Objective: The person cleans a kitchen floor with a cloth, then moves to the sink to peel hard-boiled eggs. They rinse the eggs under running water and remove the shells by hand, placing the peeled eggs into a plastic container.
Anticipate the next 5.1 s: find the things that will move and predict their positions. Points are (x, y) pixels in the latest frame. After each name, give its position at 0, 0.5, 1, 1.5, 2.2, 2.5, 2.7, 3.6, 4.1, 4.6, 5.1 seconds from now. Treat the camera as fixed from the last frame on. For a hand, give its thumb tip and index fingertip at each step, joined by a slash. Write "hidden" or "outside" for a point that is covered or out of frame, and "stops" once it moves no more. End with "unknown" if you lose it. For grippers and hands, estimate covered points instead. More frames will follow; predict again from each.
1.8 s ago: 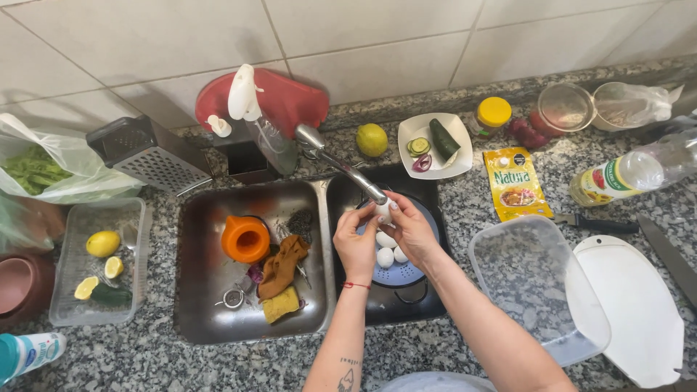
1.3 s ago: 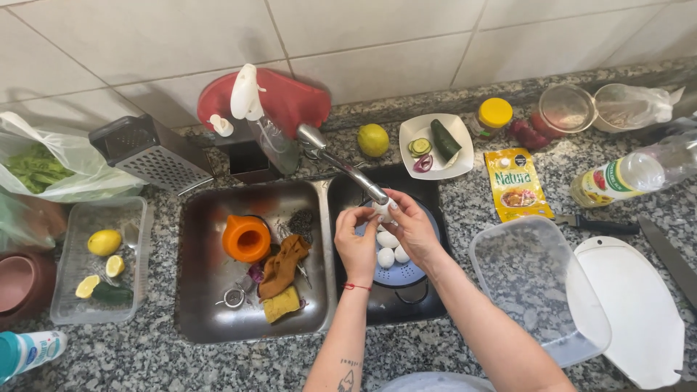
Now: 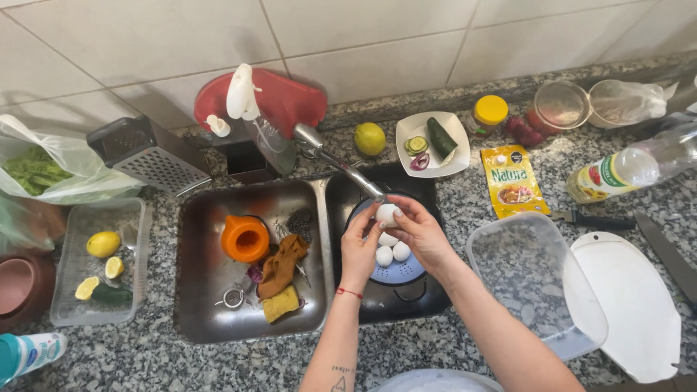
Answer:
white hard-boiled egg: (388, 216) (396, 231) (396, 235) (396, 235) (400, 238) (401, 241) stops
left hand: (383, 220)/(377, 203) (388, 231)/(387, 215) (389, 232)/(388, 221) (389, 231)/(387, 225) (393, 244)/(392, 234) (388, 244)/(390, 239) (388, 244)/(390, 239) (379, 245)/(387, 222) (390, 246)/(389, 231) (386, 245)/(386, 233) (372, 241)/(378, 225)
right hand: (392, 210)/(388, 197) (395, 228)/(394, 218) (394, 227)/(393, 221) (394, 228)/(392, 223) (401, 233)/(396, 222) (392, 256)/(397, 224) (391, 257)/(397, 226) (401, 258)/(400, 226) (397, 254)/(399, 227) (398, 255)/(398, 227) (411, 248)/(404, 221)

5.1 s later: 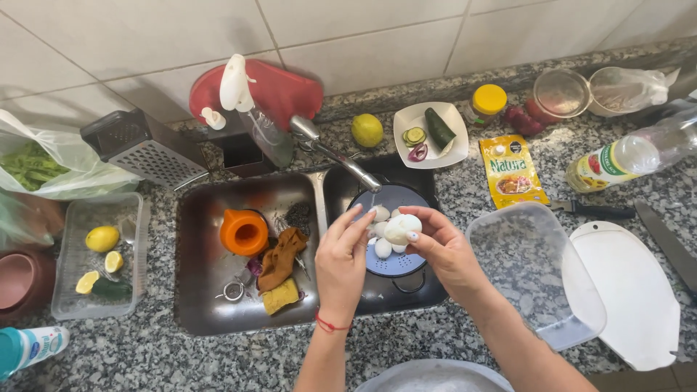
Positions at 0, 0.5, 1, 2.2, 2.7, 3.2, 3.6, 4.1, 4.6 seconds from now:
white hard-boiled egg: (403, 229) (401, 231) (402, 232) (399, 234) (405, 231) (408, 237) (409, 238) (408, 237) (401, 250)
left hand: (370, 230)/(375, 214) (389, 233)/(387, 222) (389, 229)/(386, 223) (369, 226)/(374, 215) (400, 246)/(392, 219) (402, 250)/(389, 241) (401, 251)/(391, 244) (397, 247)/(389, 246) (370, 218)/(367, 217)
right hand: (408, 236)/(402, 210) (400, 239)/(397, 212) (394, 243)/(397, 215) (397, 251)/(398, 214) (407, 238)/(406, 216) (405, 246)/(404, 222) (409, 241)/(405, 224) (403, 248)/(405, 222) (399, 265)/(399, 219)

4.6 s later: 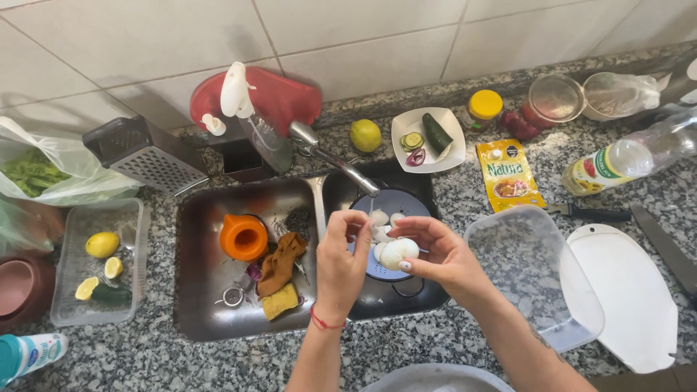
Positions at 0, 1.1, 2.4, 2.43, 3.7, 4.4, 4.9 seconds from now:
white hard-boiled egg: (400, 254) (403, 240) stops
left hand: (369, 222)/(366, 221) (388, 245)/(391, 225) (386, 242)/(389, 230) (386, 243)/(389, 230) (395, 243)/(399, 227) (390, 239)/(393, 224) (383, 238)/(390, 228)
right hand: (398, 269)/(397, 224) (400, 241)/(399, 228) (398, 249)/(397, 232) (397, 249)/(397, 232) (394, 255)/(400, 223) (393, 260)/(407, 220) (398, 257)/(409, 224)

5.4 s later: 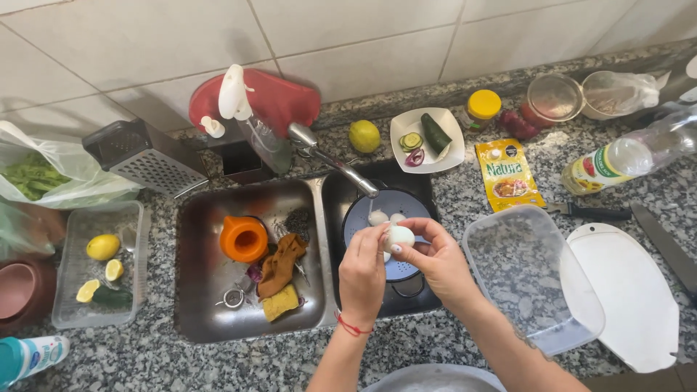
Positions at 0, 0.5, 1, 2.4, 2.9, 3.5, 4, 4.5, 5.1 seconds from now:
white hard-boiled egg: (399, 240) (398, 238) (407, 212) (403, 223) (519, 230) (504, 253) stops
white hard-boiled egg: hidden (384, 247) (384, 247) hidden hidden (381, 201) (434, 190) (393, 201) (383, 202)
left hand: (385, 238)/(386, 225) (373, 233)/(376, 221) (372, 220)/(368, 212) (377, 200)/(370, 205) (389, 240)/(391, 230) (384, 214)/(367, 196) (390, 227)/(372, 202) (378, 203)/(384, 196) (377, 202)/(375, 189)
right hand: (394, 248)/(400, 227) (397, 248)/(403, 225) (401, 230)/(410, 199) (399, 235)/(400, 208) (512, 241)/(524, 216) (416, 214)/(414, 203) (437, 202)/(433, 185) (403, 215)/(395, 188) (384, 210)/(387, 190)

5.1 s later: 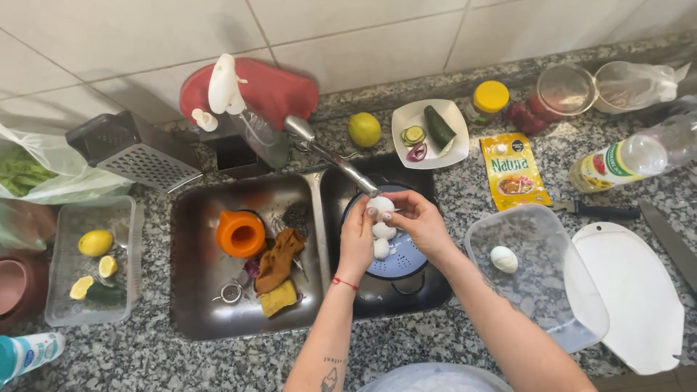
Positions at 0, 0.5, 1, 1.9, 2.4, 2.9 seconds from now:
white hard-boiled egg: (380, 208) (388, 221) (401, 238) (406, 242) (405, 244) (403, 227)
left hand: (375, 206)/(373, 192) (378, 219)/(388, 201) (396, 238)/(392, 221) (395, 249)/(392, 247) (404, 259)/(389, 253) (393, 248)/(386, 248)
right hand: (381, 215)/(385, 193) (391, 227)/(394, 206) (410, 237)/(400, 216) (419, 251)/(413, 225) (417, 252)/(413, 230) (416, 238)/(413, 217)

